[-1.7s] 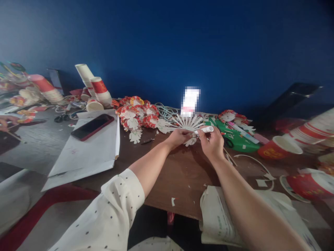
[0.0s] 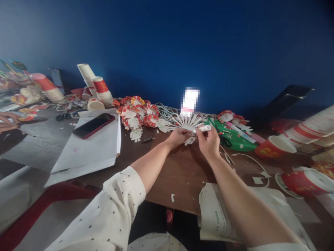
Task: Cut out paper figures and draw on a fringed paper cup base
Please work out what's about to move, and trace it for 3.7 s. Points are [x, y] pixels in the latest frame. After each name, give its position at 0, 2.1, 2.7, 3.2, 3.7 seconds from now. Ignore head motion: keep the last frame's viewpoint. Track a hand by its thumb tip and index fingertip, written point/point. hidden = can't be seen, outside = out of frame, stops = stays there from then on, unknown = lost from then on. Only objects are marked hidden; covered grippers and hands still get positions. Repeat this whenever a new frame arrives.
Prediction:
fringed white paper cup base: [187, 128] [187, 128] [187, 128] [187, 127] [188, 119]
white marker pen: [204, 129] [211, 128] [204, 138] [203, 136] [201, 133]
white cut-out paper figure: [190, 139] [187, 135] [182, 132] [185, 134] [185, 133]
left hand: [195, 133]/[194, 135] [189, 129]/[189, 129] [181, 125]/[182, 125] [184, 128]/[186, 128] [186, 125]/[186, 127]
right hand: [197, 129]/[199, 128] [206, 125]/[207, 129] [203, 133]/[203, 132] [200, 128]/[201, 131] [202, 120]/[203, 124]

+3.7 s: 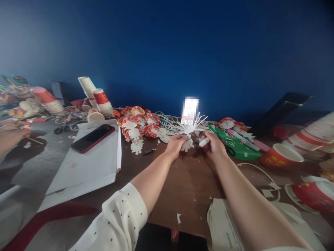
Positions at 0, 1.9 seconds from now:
right hand: [204, 129]/[205, 133] [195, 132]/[197, 134]

